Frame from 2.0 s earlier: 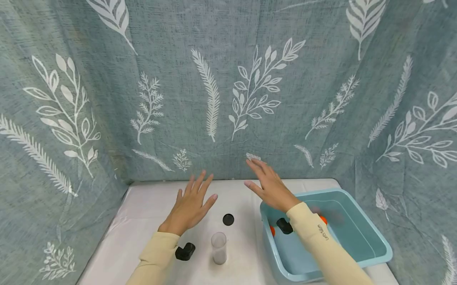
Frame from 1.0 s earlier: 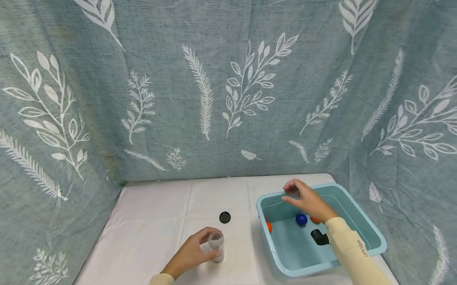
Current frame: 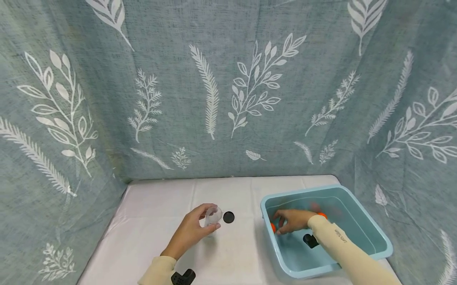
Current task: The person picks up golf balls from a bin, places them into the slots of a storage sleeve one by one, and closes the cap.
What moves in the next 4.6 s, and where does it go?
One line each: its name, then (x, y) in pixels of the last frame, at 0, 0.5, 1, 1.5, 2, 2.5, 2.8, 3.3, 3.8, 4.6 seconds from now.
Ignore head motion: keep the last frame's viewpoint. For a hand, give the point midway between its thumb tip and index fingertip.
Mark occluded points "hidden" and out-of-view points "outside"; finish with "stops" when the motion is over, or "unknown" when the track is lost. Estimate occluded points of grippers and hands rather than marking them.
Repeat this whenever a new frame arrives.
clear plastic sleeve tube: (212, 219) (214, 220) (214, 220) (215, 215) (216, 213) (218, 208) (220, 208) (220, 210) (222, 212) (226, 213)
orange golf ball: (273, 228) (273, 228) (276, 232) (277, 223) (282, 202) (255, 180) (236, 177) (222, 188) (220, 221) (224, 223)
left hand: (211, 213) (212, 215) (212, 215) (213, 209) (215, 204) (217, 198) (219, 197) (218, 194) (221, 197) (227, 201)
right hand: (265, 225) (262, 229) (263, 235) (265, 224) (268, 202) (243, 179) (226, 176) (213, 187) (217, 187) (258, 179)

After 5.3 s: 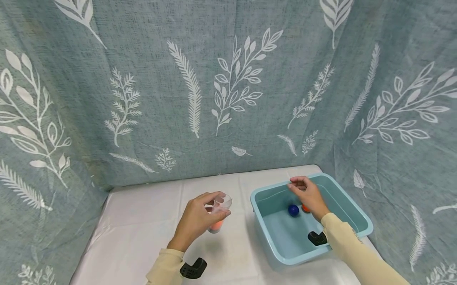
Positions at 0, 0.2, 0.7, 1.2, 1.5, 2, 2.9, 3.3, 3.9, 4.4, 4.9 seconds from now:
clear plastic sleeve tube: (219, 214) (219, 214) (219, 213) (218, 213) (219, 213) (217, 213) (210, 210) (211, 211) (212, 208) stops
orange golf ball: (217, 224) (216, 224) (217, 224) (216, 224) (217, 224) (214, 224) (208, 221) (208, 222) (211, 219) stops
blue golf ball: (293, 210) (293, 210) (293, 210) (292, 208) (292, 208) (290, 207) (287, 199) (288, 191) (259, 175) (224, 179) (215, 187)
left hand: (220, 202) (219, 202) (219, 202) (218, 203) (219, 203) (217, 203) (210, 201) (211, 202) (211, 198) (213, 194) (210, 193)
right hand: (278, 181) (282, 185) (283, 197) (286, 202) (286, 206) (284, 206) (280, 200) (278, 190) (248, 174) (213, 178) (204, 187)

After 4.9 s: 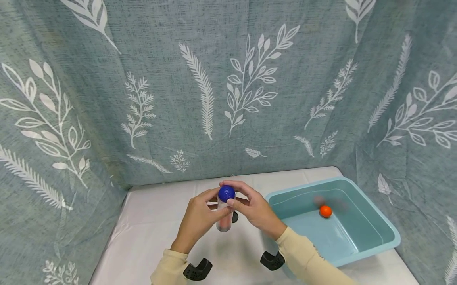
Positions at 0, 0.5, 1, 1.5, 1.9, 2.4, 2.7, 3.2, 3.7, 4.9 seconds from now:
blue golf ball: (226, 193) (224, 208) (224, 211) (225, 211) (229, 213) stops
orange golf ball: (326, 211) (326, 211) (326, 211) (326, 211) (326, 211) hidden hidden hidden hidden (329, 196)
left hand: (222, 196) (222, 198) (224, 200) (225, 201) (229, 201) stops
right hand: (216, 190) (218, 192) (233, 182) (269, 172) (299, 177) (318, 192) (316, 199) (323, 205) (319, 204) (317, 192)

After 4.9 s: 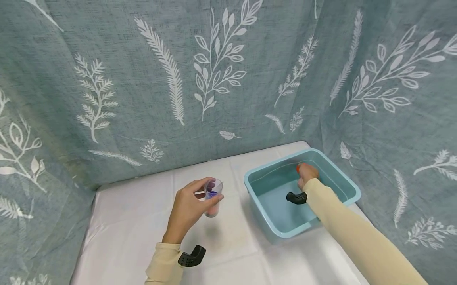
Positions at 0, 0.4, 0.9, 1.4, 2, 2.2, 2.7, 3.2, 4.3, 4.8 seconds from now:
clear plastic sleeve tube: (213, 198) (215, 197) (207, 197) (202, 197) (201, 200) (201, 200) (196, 206) (195, 223) (202, 234) (203, 234)
orange golf ball: (212, 211) (214, 211) (206, 210) (202, 210) (202, 211) (203, 211) (198, 217) (197, 233) hidden hidden
blue golf ball: (212, 196) (214, 196) (206, 196) (201, 196) (200, 196) hidden hidden hidden hidden hidden
orange golf ball: (300, 169) (292, 156) (261, 140) (223, 144) (197, 175) (196, 185) (192, 195) (190, 216) (198, 229) (200, 227)
left hand: (211, 187) (213, 186) (205, 186) (200, 186) (197, 186) (195, 185) (192, 195) (189, 214) (196, 225) (198, 224)
right hand: (289, 167) (282, 151) (250, 138) (215, 144) (189, 174) (188, 180) (199, 178) (197, 193) (202, 205) (197, 201)

